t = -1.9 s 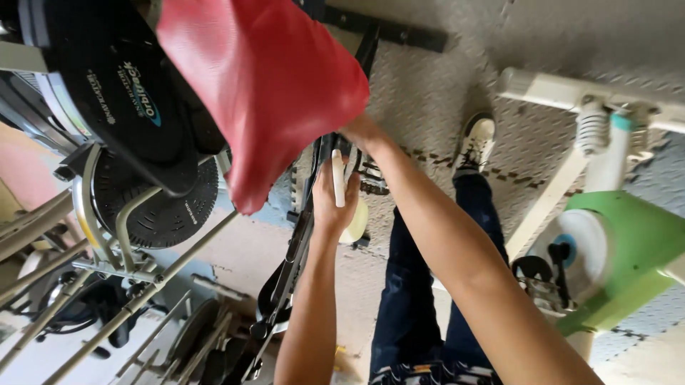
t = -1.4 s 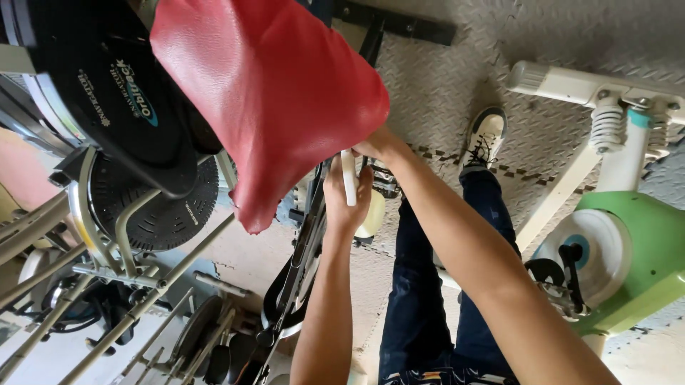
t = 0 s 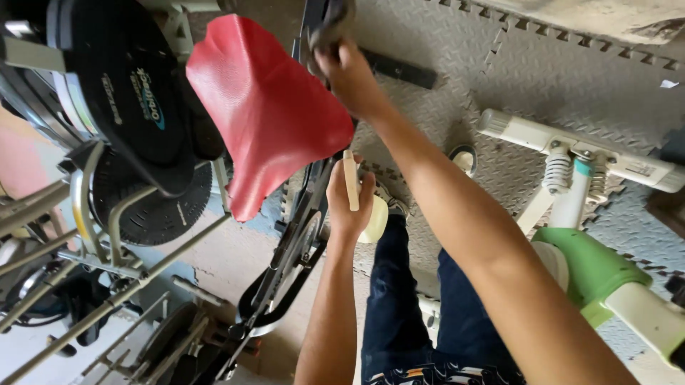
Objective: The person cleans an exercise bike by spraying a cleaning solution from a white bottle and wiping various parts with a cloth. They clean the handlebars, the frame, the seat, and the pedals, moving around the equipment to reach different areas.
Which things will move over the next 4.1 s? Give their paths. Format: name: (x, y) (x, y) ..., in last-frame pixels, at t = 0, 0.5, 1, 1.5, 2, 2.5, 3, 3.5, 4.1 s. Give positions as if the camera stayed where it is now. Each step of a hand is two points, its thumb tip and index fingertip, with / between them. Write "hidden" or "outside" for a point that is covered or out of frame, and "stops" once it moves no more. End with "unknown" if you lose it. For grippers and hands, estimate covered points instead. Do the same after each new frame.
white spray bottle: (363, 203) (399, 173) (392, 148) (398, 140) (397, 128) (398, 121) stops
dark gray cleaning cloth: (331, 27) (381, 101) (350, 106) (366, 83) (383, 65) (395, 75) (426, 94) stops
left hand: (370, 176)/(358, 159) (399, 149)/(388, 141) (390, 132)/(373, 129) (398, 122)/(385, 114) (400, 109)/(394, 105) (403, 109)/(396, 97) (409, 113)/(402, 99) stops
right hand: (323, 55)/(323, 46) (385, 112)/(379, 95) (360, 117)/(339, 113) (363, 101)/(348, 89) (382, 84)/(365, 69) (392, 88)/(384, 75) (423, 110)/(415, 94) (424, 106)/(413, 90) (429, 108)/(412, 91)

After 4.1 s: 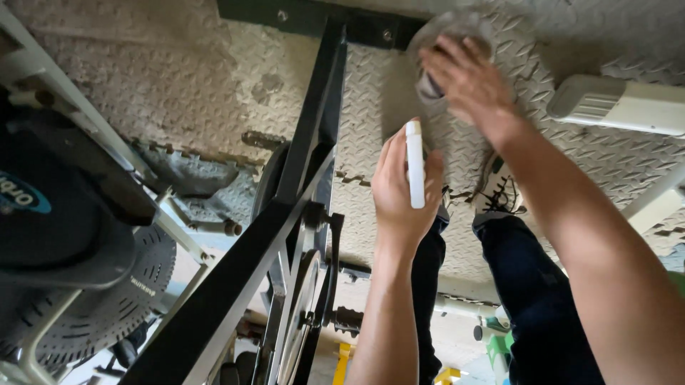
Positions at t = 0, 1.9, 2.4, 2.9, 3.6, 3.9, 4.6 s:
white spray bottle: (417, 179) (402, 180) (408, 176) (418, 176) (561, 205) (595, 231) (604, 247)
dark gray cleaning cloth: (449, 51) (356, 69) (384, 41) (411, 39) (598, 119) (684, 178) (660, 93)
left hand: (435, 153)/(414, 124) (412, 158)/(390, 133) (420, 154)/(400, 131) (434, 155)/(417, 129) (583, 195)/(567, 175) (627, 219)/(605, 212) (638, 230)/(633, 193)
right hand: (455, 83)/(420, 56) (352, 96)/(335, 82) (387, 69)/(375, 57) (422, 65)/(395, 38) (598, 130)/(617, 113) (676, 189)/outside (617, 97)/(653, 70)

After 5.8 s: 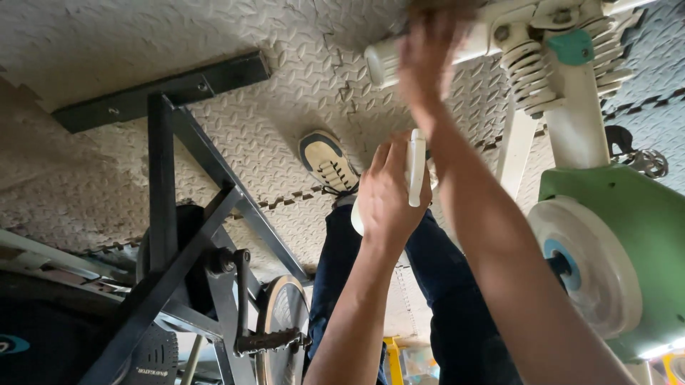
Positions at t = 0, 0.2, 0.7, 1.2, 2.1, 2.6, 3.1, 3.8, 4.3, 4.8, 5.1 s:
white spray bottle: (409, 183) (409, 181) (412, 181) (427, 180) (447, 185) (462, 193) (473, 197) (473, 186) (475, 178) (467, 177) (471, 172)
dark gray cleaning cloth: (437, 19) (394, 55) (401, 54) (400, 63) (511, 69) (528, 93) (561, 50) (530, 7) (507, 8) (588, 18) (472, 33)
left hand: (420, 160)/(407, 129) (422, 159)/(408, 130) (426, 161)/(414, 127) (440, 162)/(427, 123) (458, 169)/(457, 131) (475, 180)/(477, 140) (486, 189)/(489, 146) (486, 187)/(488, 134) (486, 182)/(489, 125) (481, 175)/(481, 121) (484, 171)/(486, 114)
right hand: (411, 38)/(427, 4) (393, 81)/(378, 53) (403, 78)/(391, 49) (404, 87)/(403, 58) (495, 89)/(494, 84) (505, 114)/(501, 108) (542, 60)/(581, 18) (541, 15)/(546, 9) (501, 25)/outside (521, 17)/(531, 16) (465, 50)/(471, 23)

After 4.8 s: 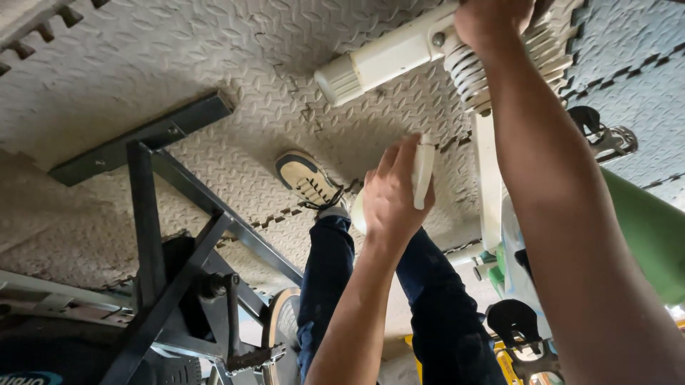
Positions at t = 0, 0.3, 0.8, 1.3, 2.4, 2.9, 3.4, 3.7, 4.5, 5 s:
white spray bottle: (413, 186) (414, 182) (418, 188) (430, 205) (429, 207) (433, 209) (437, 208) (444, 211) (423, 229) (404, 242)
dark gray cleaning cloth: (530, 9) (415, 42) (402, 42) (482, 46) (465, 98) (450, 116) (455, 98) (486, 94) (514, 119) (517, 136)
left hand: (428, 182)/(415, 133) (428, 178)/(416, 127) (428, 168)/(420, 130) (441, 192)/(439, 147) (439, 192)/(437, 153) (442, 196)/(443, 157) (453, 191)/(448, 158) (457, 194)/(456, 157) (439, 218)/(436, 186) (416, 230)/(407, 204)
right hand: (465, 17)/(475, 14) (411, 59)/(412, 33) (397, 59)/(397, 26) (485, 78)/(480, 47) (441, 122)/(443, 107) (458, 121)/(457, 109) (483, 105)/(480, 78) (491, 118)/(492, 98) (491, 157)/(498, 146) (493, 175)/(501, 161)

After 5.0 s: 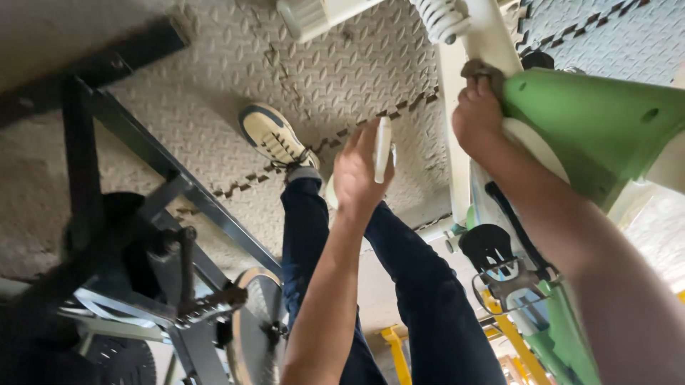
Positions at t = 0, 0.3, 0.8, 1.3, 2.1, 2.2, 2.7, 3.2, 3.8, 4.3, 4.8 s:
white spray bottle: (376, 164) (391, 178) (412, 169) (416, 174) (416, 177) (416, 176) (409, 190) (394, 232) (471, 327) (480, 371) outside
dark gray cleaning cloth: (482, 75) (451, 84) (466, 53) (437, 66) (449, 83) (456, 94) (440, 79) (498, 74) (624, 132) (644, 141) outside
left hand: (388, 151)/(377, 119) (399, 161)/(389, 138) (418, 161)/(411, 131) (426, 165)/(418, 135) (423, 165)/(419, 138) (422, 167)/(418, 138) (419, 176)/(412, 151) (404, 219)/(396, 194) (494, 305)/(493, 279) (510, 349)/(504, 319) outside
right hand: (462, 117)/(468, 105) (435, 101)/(438, 99) (467, 62)/(477, 56) (433, 77)/(464, 61) (438, 100)/(466, 71) (439, 106)/(473, 82) (416, 102)/(420, 89) (466, 128)/(475, 93) (586, 173)/(571, 120) (614, 175)/(616, 121) outside

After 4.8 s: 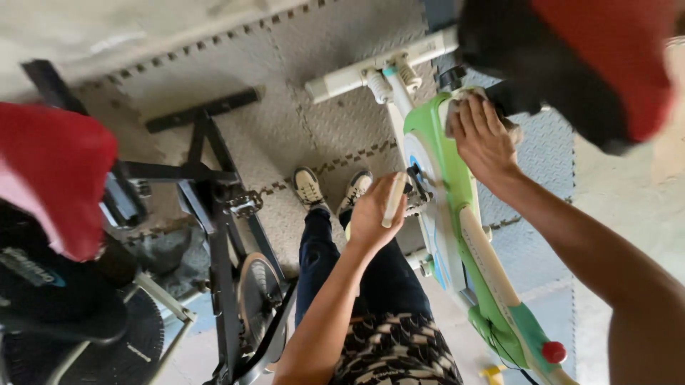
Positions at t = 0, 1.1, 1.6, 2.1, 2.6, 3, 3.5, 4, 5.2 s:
white spray bottle: (385, 210) (450, 287) (445, 232) (368, 103) (392, 60) (362, 15) outside outside (576, 46)
dark gray cleaning cloth: (479, 115) (463, 131) (463, 117) (488, 113) (466, 111) outside outside outside (657, 130)
left hand: (403, 195)/(398, 174) (483, 265)/(487, 233) (489, 209)/(488, 186) (424, 98)/(436, 58) (441, 60)/(459, 21) (418, 6)/outside outside outside (642, 70)/(665, 15)
right hand: (464, 132)/(459, 109) (456, 142)/(451, 126) (481, 133)/(471, 125) (487, 108)/(496, 109) (469, 93)/(478, 93) (444, 22)/(443, 20) outside outside (650, 119)/(673, 110)

